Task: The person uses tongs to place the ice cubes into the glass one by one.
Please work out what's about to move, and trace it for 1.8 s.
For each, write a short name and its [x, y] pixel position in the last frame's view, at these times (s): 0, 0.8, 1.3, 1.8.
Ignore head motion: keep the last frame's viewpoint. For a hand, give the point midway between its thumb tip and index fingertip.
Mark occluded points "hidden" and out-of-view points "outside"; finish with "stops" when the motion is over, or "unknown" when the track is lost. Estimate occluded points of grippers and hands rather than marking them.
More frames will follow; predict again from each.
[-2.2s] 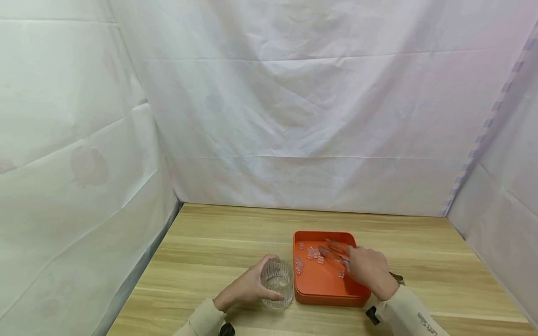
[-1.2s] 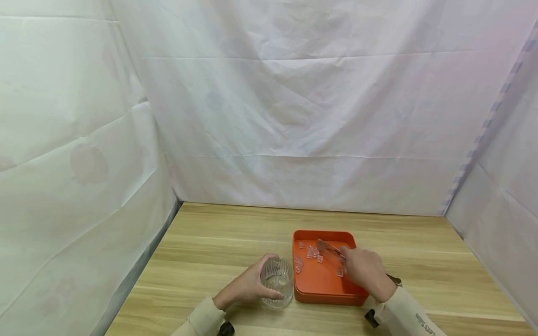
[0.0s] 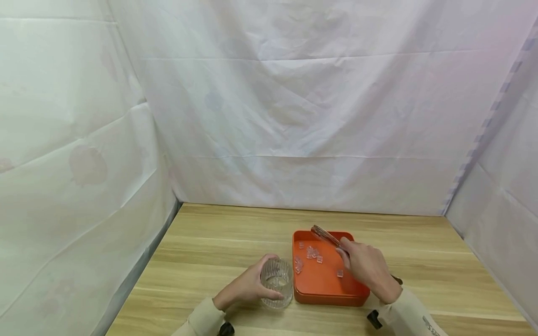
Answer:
metal tongs: [332, 239] [327, 240] [321, 241] [314, 243]
clear ice cube: [315, 230] [308, 229] [302, 230] [295, 233]
right hand: [342, 256] [337, 256] [332, 257] [324, 259]

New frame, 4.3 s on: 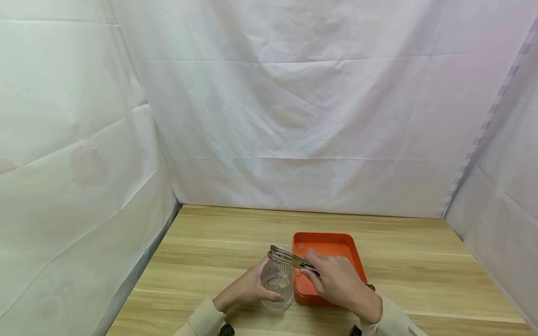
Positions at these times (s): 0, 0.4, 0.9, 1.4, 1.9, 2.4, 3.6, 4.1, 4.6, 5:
metal tongs: [297, 260] [298, 259] [300, 258] [305, 257] [307, 256] [310, 255] [320, 252] [323, 252] [328, 252] [330, 256]
right hand: [304, 275] [305, 274] [306, 271] [310, 270] [313, 271] [316, 269] [325, 263] [329, 262] [333, 261] [338, 265]

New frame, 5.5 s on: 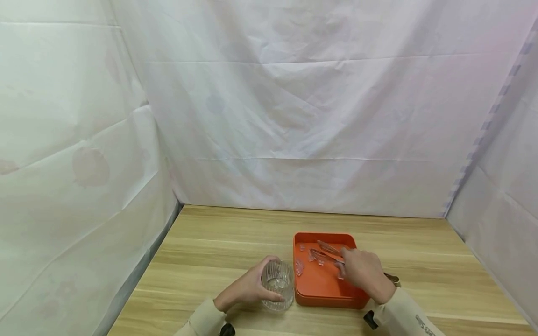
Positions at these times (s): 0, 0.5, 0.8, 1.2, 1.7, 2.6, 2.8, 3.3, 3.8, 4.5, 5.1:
metal tongs: [334, 257] [334, 255] [334, 255] [335, 256] [336, 251] [336, 246] [336, 245] [335, 241] [335, 238] [330, 240] [318, 247]
clear ice cube: hidden [317, 251] [318, 250] [318, 251] [320, 244] [318, 238] [318, 236] [317, 232] [316, 229] [310, 229] [295, 237]
right hand: [342, 268] [342, 267] [345, 268] [345, 269] [344, 266] [345, 260] [345, 259] [345, 256] [345, 254] [340, 257] [326, 264]

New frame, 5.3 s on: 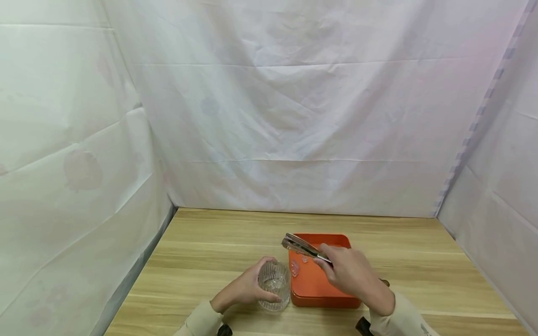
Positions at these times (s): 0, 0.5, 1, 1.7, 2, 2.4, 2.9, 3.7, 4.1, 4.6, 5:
metal tongs: [308, 250] [301, 256] [298, 261] [299, 264] [301, 265] [301, 264] [303, 263] [312, 257] [318, 251] [322, 256] [320, 260]
clear ice cube: [287, 241] [278, 248] [276, 253] hidden hidden hidden hidden hidden hidden hidden hidden
right hand: [317, 266] [311, 272] [307, 275] [308, 279] [310, 280] [312, 281] [314, 279] [319, 269] [325, 264] [328, 268] [327, 271]

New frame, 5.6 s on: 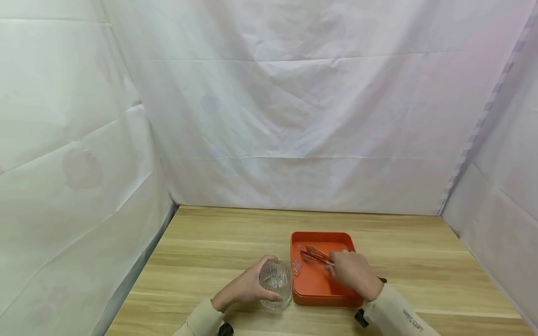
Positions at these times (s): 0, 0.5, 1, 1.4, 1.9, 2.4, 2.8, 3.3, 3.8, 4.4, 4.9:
metal tongs: [322, 259] [322, 258] [321, 257] [322, 253] [323, 250] [325, 246] [325, 244] [323, 243] [319, 242] [310, 246] [301, 250]
clear ice cube: [307, 257] [307, 254] [306, 253] [306, 249] [306, 242] [308, 238] [308, 235] [305, 233] [299, 232] [289, 236] [280, 242]
right hand: [331, 271] [332, 271] [331, 270] [330, 268] [331, 265] [334, 262] [334, 260] [333, 260] [328, 259] [320, 262] [312, 267]

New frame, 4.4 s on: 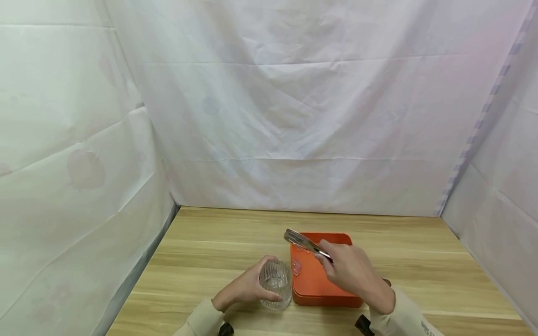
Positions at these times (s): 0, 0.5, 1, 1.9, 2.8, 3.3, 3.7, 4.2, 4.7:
metal tongs: [309, 245] [301, 250] [295, 255] [295, 258] [313, 245] [320, 240] [323, 243] [320, 248] [320, 251]
clear ice cube: [288, 235] [280, 241] [273, 247] hidden hidden hidden hidden hidden hidden
right hand: [319, 262] [312, 267] [305, 271] [302, 272] [319, 261] [327, 250] [330, 253] [328, 256] [330, 265]

